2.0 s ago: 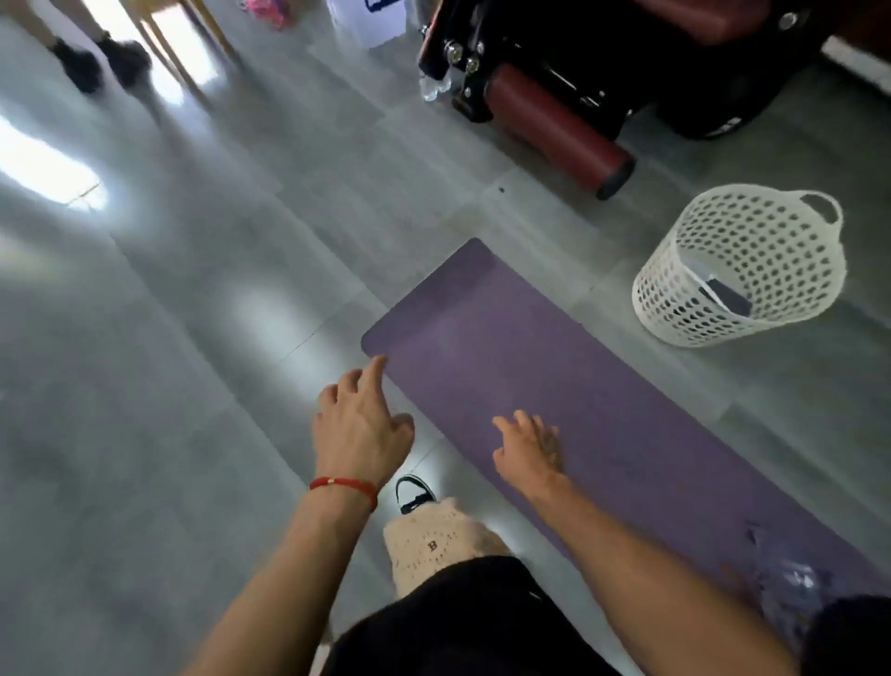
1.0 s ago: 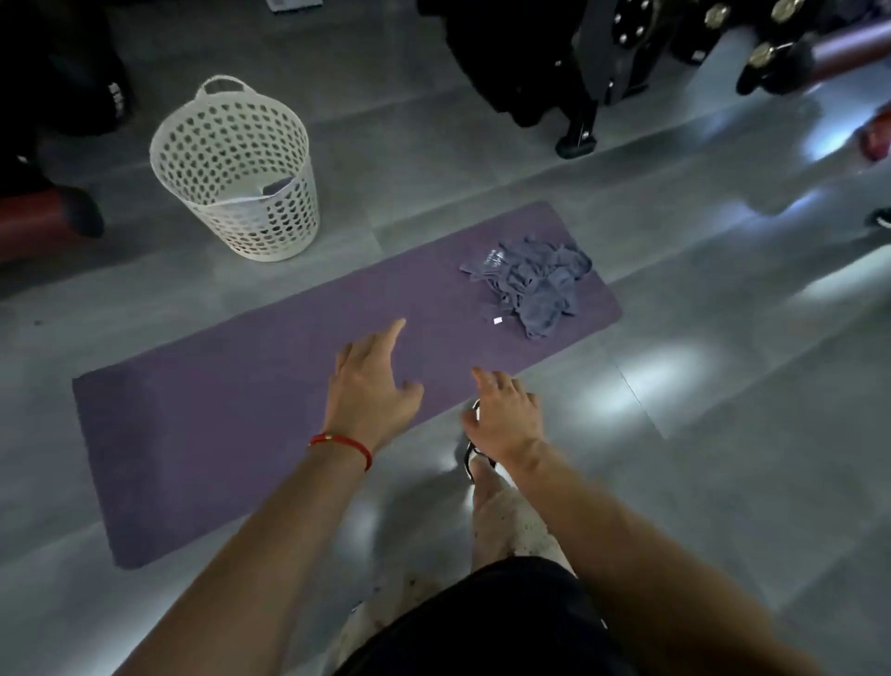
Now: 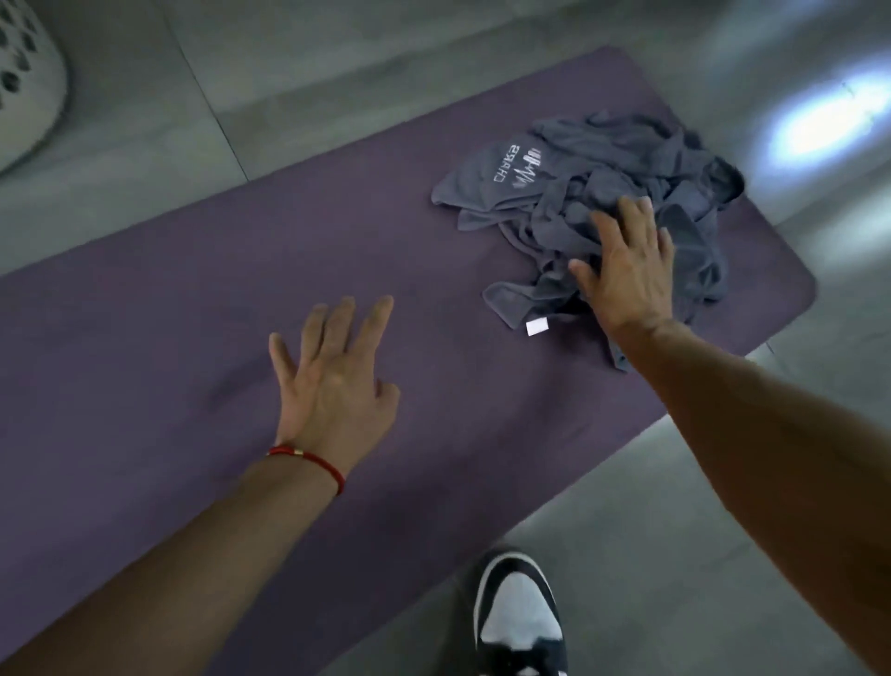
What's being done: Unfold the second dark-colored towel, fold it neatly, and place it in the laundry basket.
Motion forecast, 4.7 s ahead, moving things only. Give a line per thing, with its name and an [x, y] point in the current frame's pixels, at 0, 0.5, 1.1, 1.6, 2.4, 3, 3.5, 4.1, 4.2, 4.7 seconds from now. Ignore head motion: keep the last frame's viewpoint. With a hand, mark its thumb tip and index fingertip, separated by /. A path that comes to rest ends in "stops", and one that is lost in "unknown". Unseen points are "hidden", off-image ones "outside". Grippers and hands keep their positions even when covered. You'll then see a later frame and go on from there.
dark gray towel with white logo: [613, 258] [567, 293] [299, 461] [179, 424] outside [146, 422] [125, 429] [178, 415] [188, 416] [205, 402]
left hand: [383, 379]/[379, 293] [367, 379]/[360, 309] [164, 417]/[180, 395] outside outside outside/[16, 617] [307, 481]/[329, 418] [401, 437]/[409, 419] [415, 473]/[426, 457] [402, 411]/[386, 361]
right hand: [580, 263]/[599, 224] [498, 290]/[501, 309] [241, 357]/[243, 336] [356, 343]/[366, 313] [356, 215]/[335, 199] [443, 413]/[443, 402] [516, 376]/[527, 359] [466, 343]/[481, 342] [482, 361]/[498, 351] [376, 241]/[378, 222]

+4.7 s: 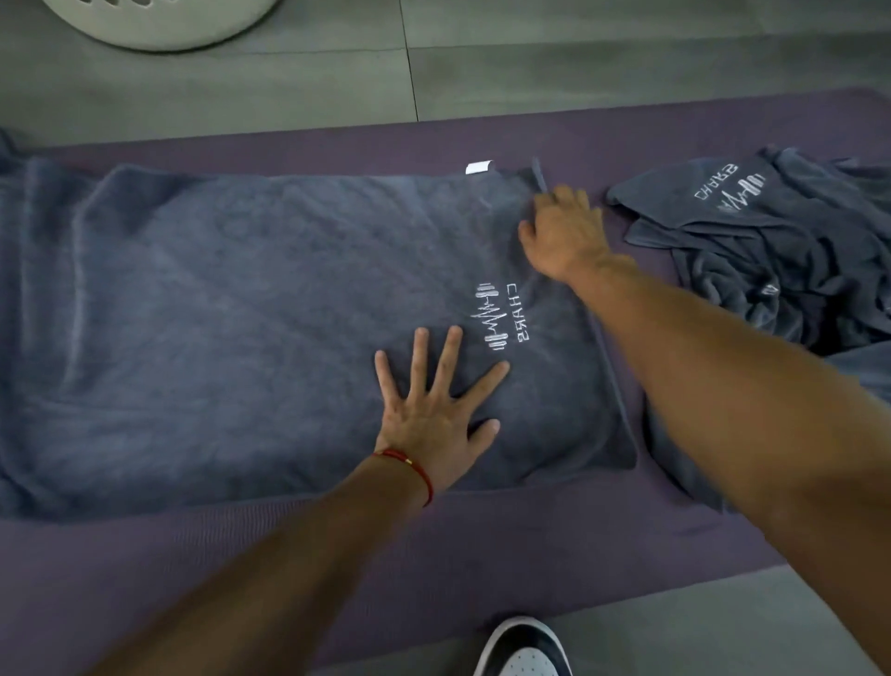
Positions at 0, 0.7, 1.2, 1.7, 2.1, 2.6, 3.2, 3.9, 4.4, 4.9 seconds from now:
dark gray towel with white logo: [299, 328] [298, 342] [266, 344] [190, 278] [205, 270] [238, 340] [66, 378] [137, 330] [183, 332] [144, 340]
left hand: [499, 419]/[501, 356] [504, 496]/[514, 435] [170, 462]/[164, 407] outside outside outside outside outside outside outside
right hand: [531, 221]/[537, 203] [623, 407]/[633, 386] [335, 379]/[353, 337] outside [20, 399]/outside [14, 457]/outside outside outside outside outside

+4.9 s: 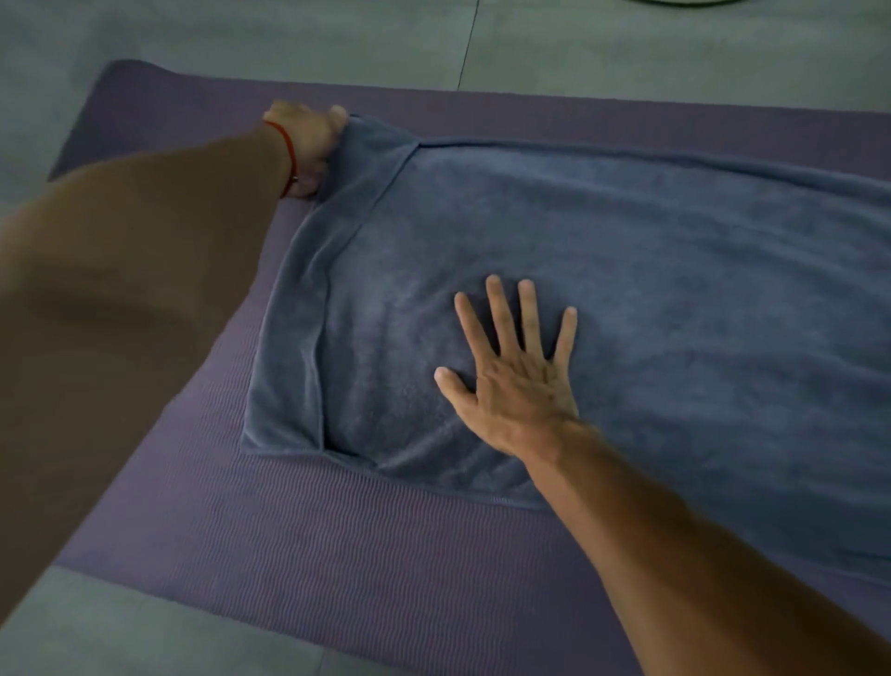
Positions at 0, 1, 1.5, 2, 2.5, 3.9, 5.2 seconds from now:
dark gray towel with white logo: [654, 328] [593, 341] [589, 327] [574, 310] [511, 314] [754, 376] [839, 359]
left hand: [347, 106]/[339, 141] [248, 432]/[252, 441] [245, 430]/[255, 429] [249, 431]/[256, 425] [252, 436]/[255, 425] [857, 308]/[869, 250] [860, 286]/[865, 218]
right hand: [440, 365]/[468, 290] [322, 357]/[344, 353] [311, 335]/[323, 360] [335, 317]/[346, 345] [376, 210]/[375, 224] outside outside

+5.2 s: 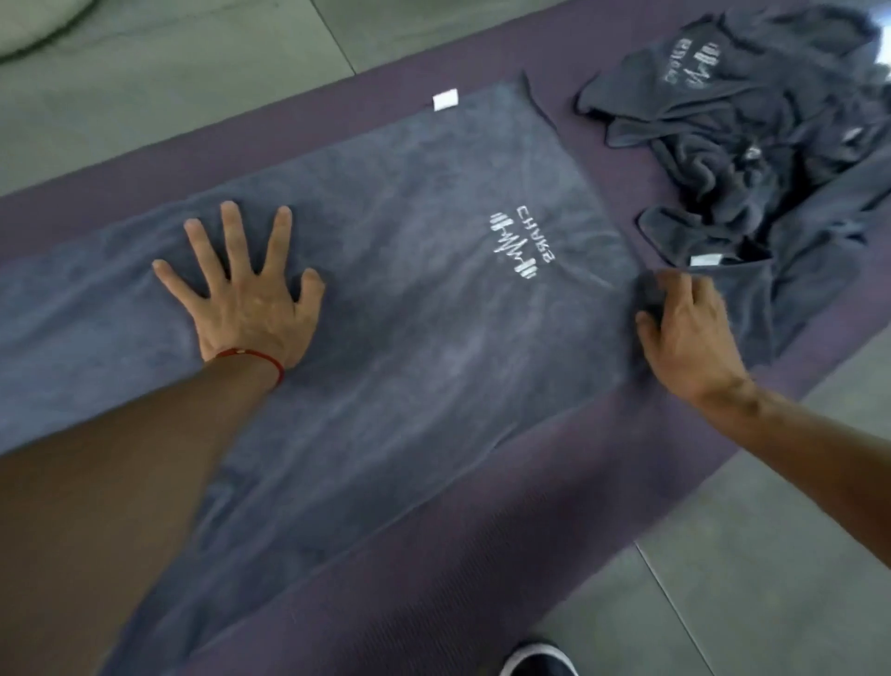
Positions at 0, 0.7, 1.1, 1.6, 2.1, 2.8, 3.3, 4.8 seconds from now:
dark gray towel with white logo: [341, 334] [115, 497] outside [46, 535] [60, 522] [9, 583] outside outside
left hand: [311, 273]/[276, 216] [359, 459]/[366, 420] [127, 639]/[130, 622] outside outside outside outside outside
right hand: [649, 314]/[666, 285] [484, 352]/[479, 330] [95, 567]/[96, 541] [104, 300]/[66, 218] [115, 238]/[141, 212] outside outside [202, 515]/[192, 456]

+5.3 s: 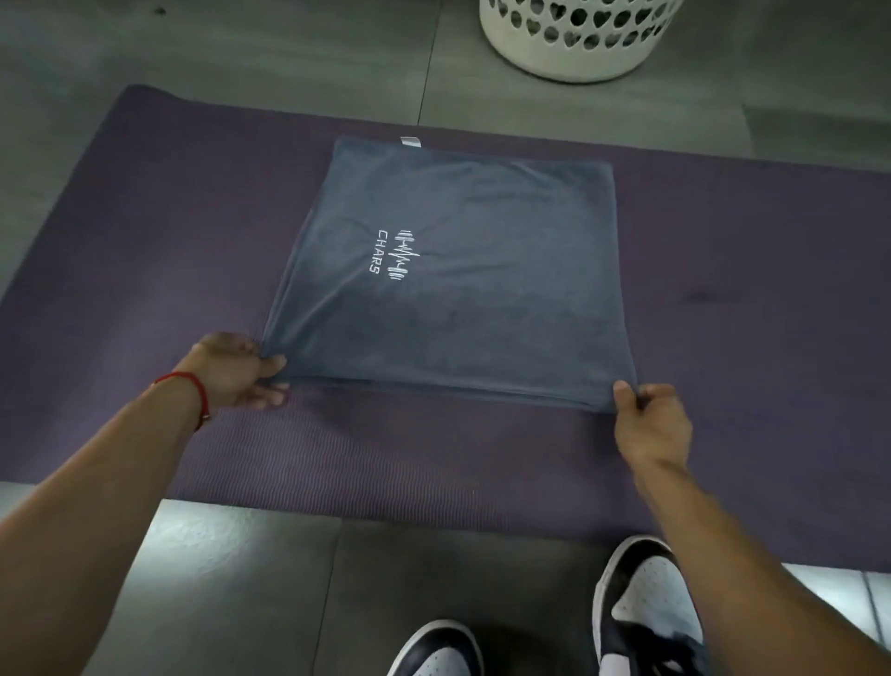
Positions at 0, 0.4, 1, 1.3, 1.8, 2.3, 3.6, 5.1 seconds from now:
dark gray towel with white logo: [459, 279] [455, 323] [460, 272] [463, 244] [459, 250] [459, 247] [457, 302] [409, 301]
left hand: [281, 364]/[274, 367] [246, 443]/[246, 427] [267, 250]/[278, 257] [306, 169]/[301, 176] [332, 198]/[316, 194] [351, 308]/[359, 260] [551, 310]/[556, 268] [462, 362]/[453, 333]
right hand: [621, 380]/[626, 399] [642, 451]/[661, 448] [649, 277]/[651, 277] [625, 184]/[624, 195] [601, 211]/[618, 216] [604, 284]/[617, 308] [629, 329]/[632, 359] [475, 296]/[486, 267]

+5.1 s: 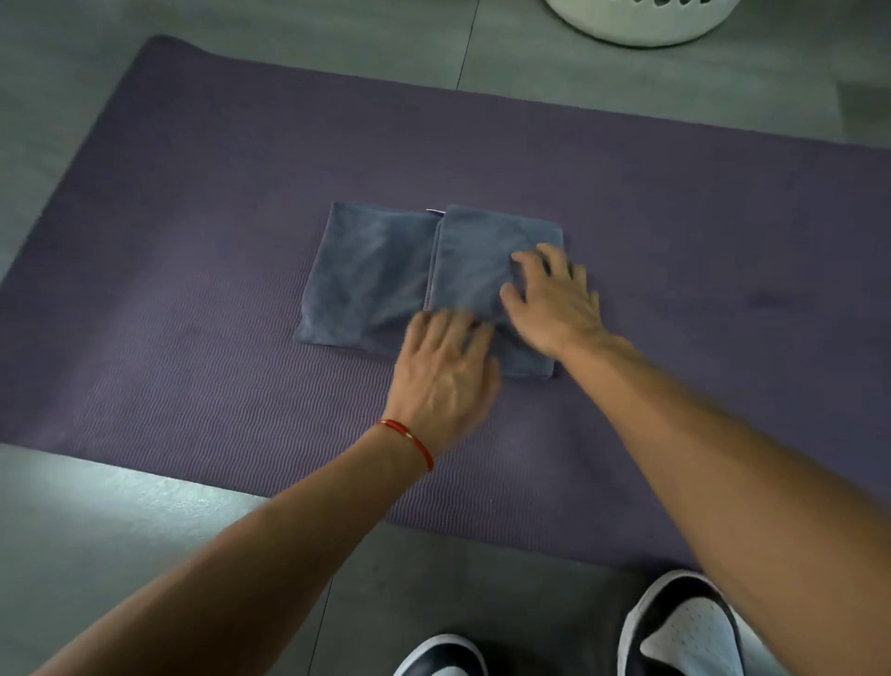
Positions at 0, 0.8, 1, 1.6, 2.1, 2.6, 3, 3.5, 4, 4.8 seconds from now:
dark gray towel with white logo: [434, 286] [475, 297] [480, 299] [464, 325] [431, 313] [427, 314] [480, 359] [473, 360] [515, 338] hidden
left hand: [489, 358]/[481, 324] [534, 402]/[518, 339] [512, 384]/[516, 352] [431, 400]/[428, 374] [384, 325]/[357, 323] [375, 334]/[345, 337] [412, 354]/[377, 318] [438, 358]/[412, 313] [462, 338]/[450, 338] unknown
right hand: [508, 284]/[523, 253] [597, 301]/[606, 276] [609, 308]/[607, 280] [599, 336]/[549, 314] [487, 273]/[517, 293] [485, 267]/[516, 261] [548, 339]/[590, 319] [499, 343]/[552, 298] [528, 326]/[558, 327] unknown

